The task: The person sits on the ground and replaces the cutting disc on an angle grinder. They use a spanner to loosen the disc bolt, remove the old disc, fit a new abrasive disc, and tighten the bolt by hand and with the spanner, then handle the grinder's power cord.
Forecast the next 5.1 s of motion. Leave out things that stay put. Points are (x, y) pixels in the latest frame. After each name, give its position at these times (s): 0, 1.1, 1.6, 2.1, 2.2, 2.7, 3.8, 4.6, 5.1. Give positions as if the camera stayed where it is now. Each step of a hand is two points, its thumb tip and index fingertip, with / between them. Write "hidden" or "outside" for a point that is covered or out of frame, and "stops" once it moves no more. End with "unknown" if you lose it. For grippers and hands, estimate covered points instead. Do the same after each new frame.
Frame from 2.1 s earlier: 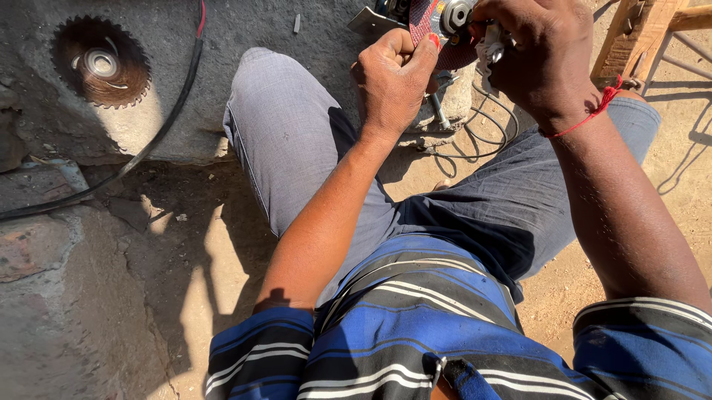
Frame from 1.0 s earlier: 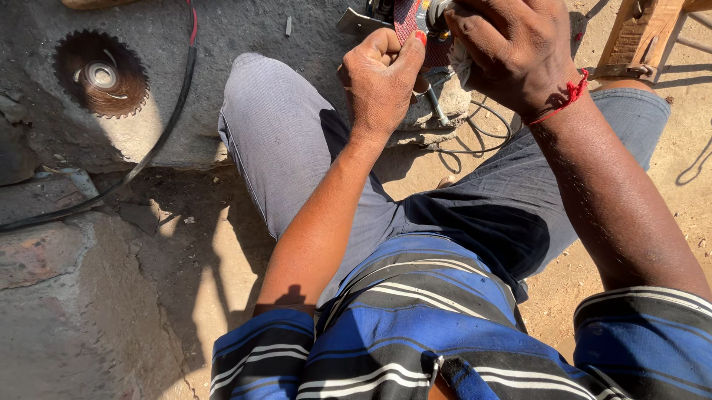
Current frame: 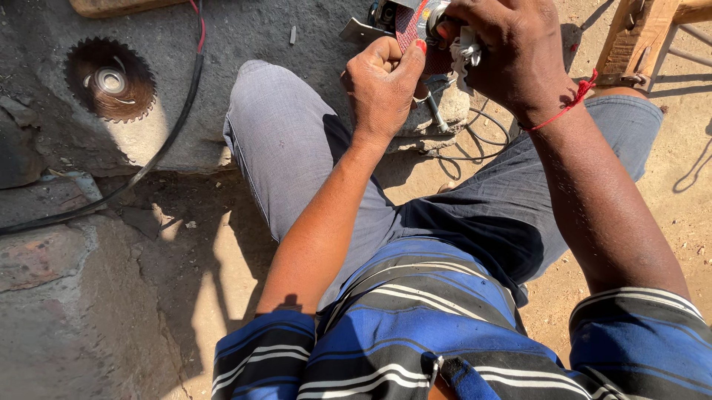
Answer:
left hand: (419, 44)/(413, 69) (420, 44)/(416, 67) (417, 46)/(412, 67) (418, 46)/(411, 69) (418, 45)/(411, 69) (418, 45)/(412, 67) (431, 59)/(417, 78) (400, 55)/(400, 62) (387, 93)/(377, 90)
right hand: (449, 39)/(460, 15) (439, 34)/(462, 16) (444, 30)/(455, 13) (441, 31)/(454, 13) (437, 30)/(455, 14) (444, 31)/(454, 14) (440, 30)/(450, 17) (437, 29)/(437, 20) (445, 122)/(444, 104)

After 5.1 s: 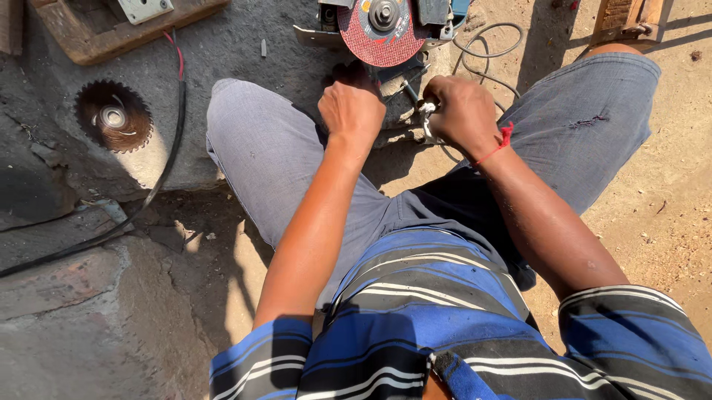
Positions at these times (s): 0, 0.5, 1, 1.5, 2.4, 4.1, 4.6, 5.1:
flat metal spanner: (395, 73) (395, 87) (387, 57) (395, 44) (376, 43) (410, 47) (379, 44) (391, 33)
T-handle socket wrench: (413, 94) (412, 90) (433, 127) (470, 140) (480, 100) hidden hidden outside
left hand: (372, 87)/(362, 86) (379, 107)/(367, 107) (376, 103)/(375, 112) (385, 82)/(392, 104) (368, 76)/(372, 94) (429, 58)/(446, 80) (379, 64)/(372, 93) (394, 60)/(408, 82)
right hand: (435, 108)/(431, 90) (421, 102)/(424, 86) (441, 125)/(423, 102) (477, 131)/(465, 108) (510, 89)/(506, 105) unknown

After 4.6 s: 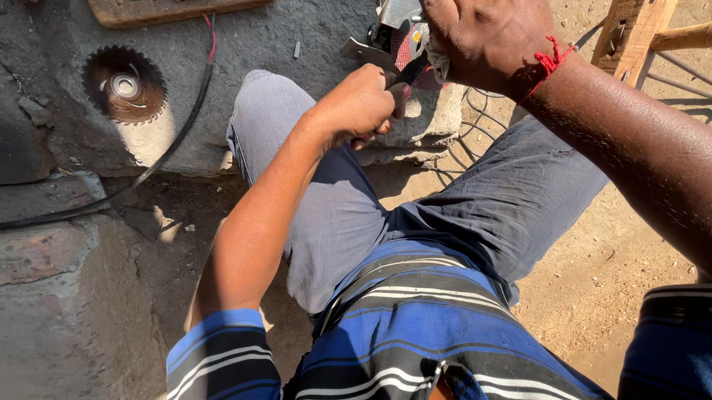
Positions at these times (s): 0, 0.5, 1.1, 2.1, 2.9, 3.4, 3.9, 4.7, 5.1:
flat metal spanner: (412, 70) (422, 61) (441, 68) (420, 89) (413, 78) (414, 79) (416, 79) (413, 74) (415, 65)
left hand: (407, 88)/(395, 113) (421, 87)/(427, 109) (459, 84)/(478, 96) (433, 78)/(438, 114) (429, 77)/(423, 119) (431, 78)/(424, 119) (430, 78)/(420, 118) (432, 78)/(414, 117) (429, 68)/(412, 112)
right hand: (434, 32)/(433, 6) (493, 19)/(485, 5) (474, 34)/(468, 19) (426, 52)/(440, 16) (437, 53)/(442, 20) (440, 61)/(443, 26) (446, 58)/(446, 27) (438, 53)/(444, 27) (432, 40)/(437, 14)

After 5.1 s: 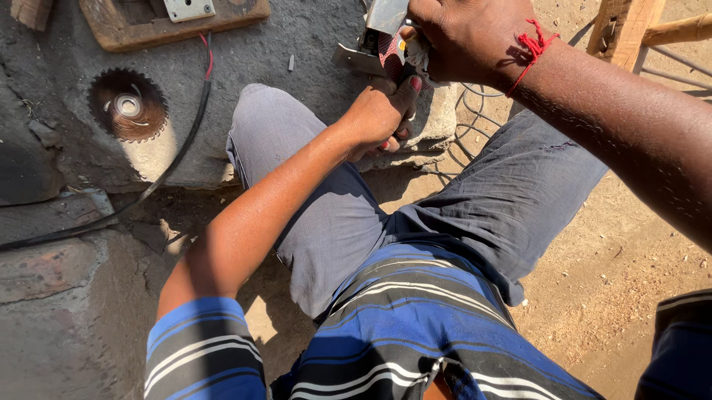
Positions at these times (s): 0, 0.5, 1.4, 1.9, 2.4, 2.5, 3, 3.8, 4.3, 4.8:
blue and grey electric disc cutter: (389, 24) (389, 24) (389, 24) (389, 24) (425, 31) (417, 34) (396, 51) (533, 26) (416, 61) (429, 54)
red abrasive disc: (393, 51) (393, 51) (393, 51) (393, 51) (399, 59) (376, 59) (335, 34) outside (363, 29) (406, 0)
metal disc bolt with flange: hidden (418, 47) (418, 47) (418, 47) (388, 51) (364, 48) (325, 23) (349, 23) (362, 24) hidden
flat metal spanner: (406, 71) (405, 52) outside (365, 0) stops
thin black power cord: (472, 122) (472, 122) (472, 122) (472, 122) (472, 122) (472, 122) (492, 120) (445, 180) (415, 200) (420, 196)
left hand: (419, 73)/(405, 116) (401, 80)/(415, 108) outside (33, 4)/outside (310, 75)/(316, 78) (291, 48)/(299, 54) (359, 132)/(357, 132) (437, 216)/(420, 222) (410, 232)/(408, 243) (419, 221)/(410, 234)

